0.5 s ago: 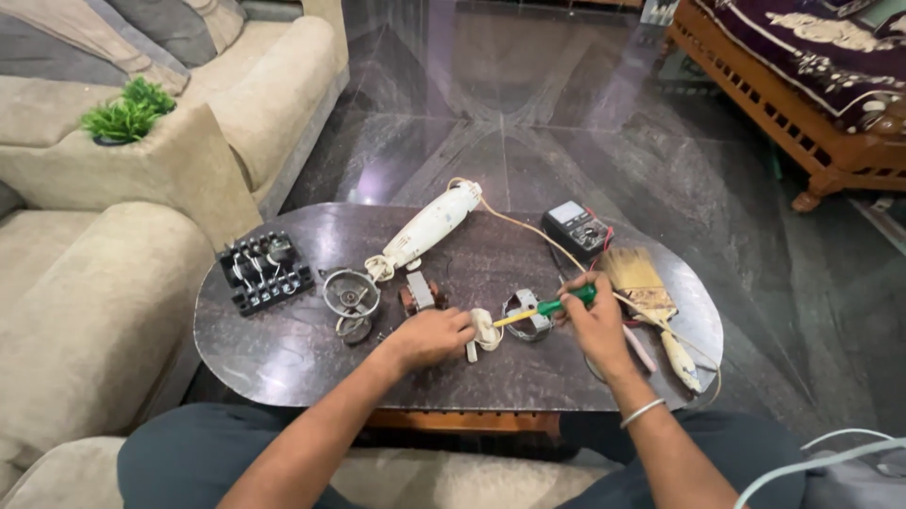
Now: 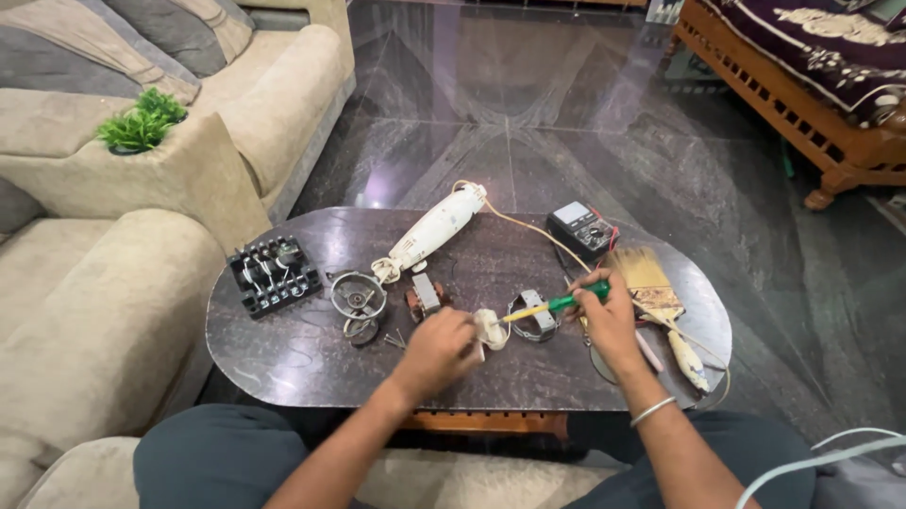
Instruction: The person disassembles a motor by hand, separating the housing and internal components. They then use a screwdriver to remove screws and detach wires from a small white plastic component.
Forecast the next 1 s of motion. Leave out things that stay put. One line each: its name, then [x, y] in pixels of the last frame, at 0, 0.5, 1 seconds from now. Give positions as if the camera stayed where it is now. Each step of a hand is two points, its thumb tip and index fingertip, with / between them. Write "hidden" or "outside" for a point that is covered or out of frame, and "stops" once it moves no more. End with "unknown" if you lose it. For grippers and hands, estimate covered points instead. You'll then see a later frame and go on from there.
small white plastic component with wires: [488, 332] [473, 325] [469, 324]
left hand: [479, 353]/[471, 338] [506, 361]/[500, 353] [504, 357]/[501, 354]

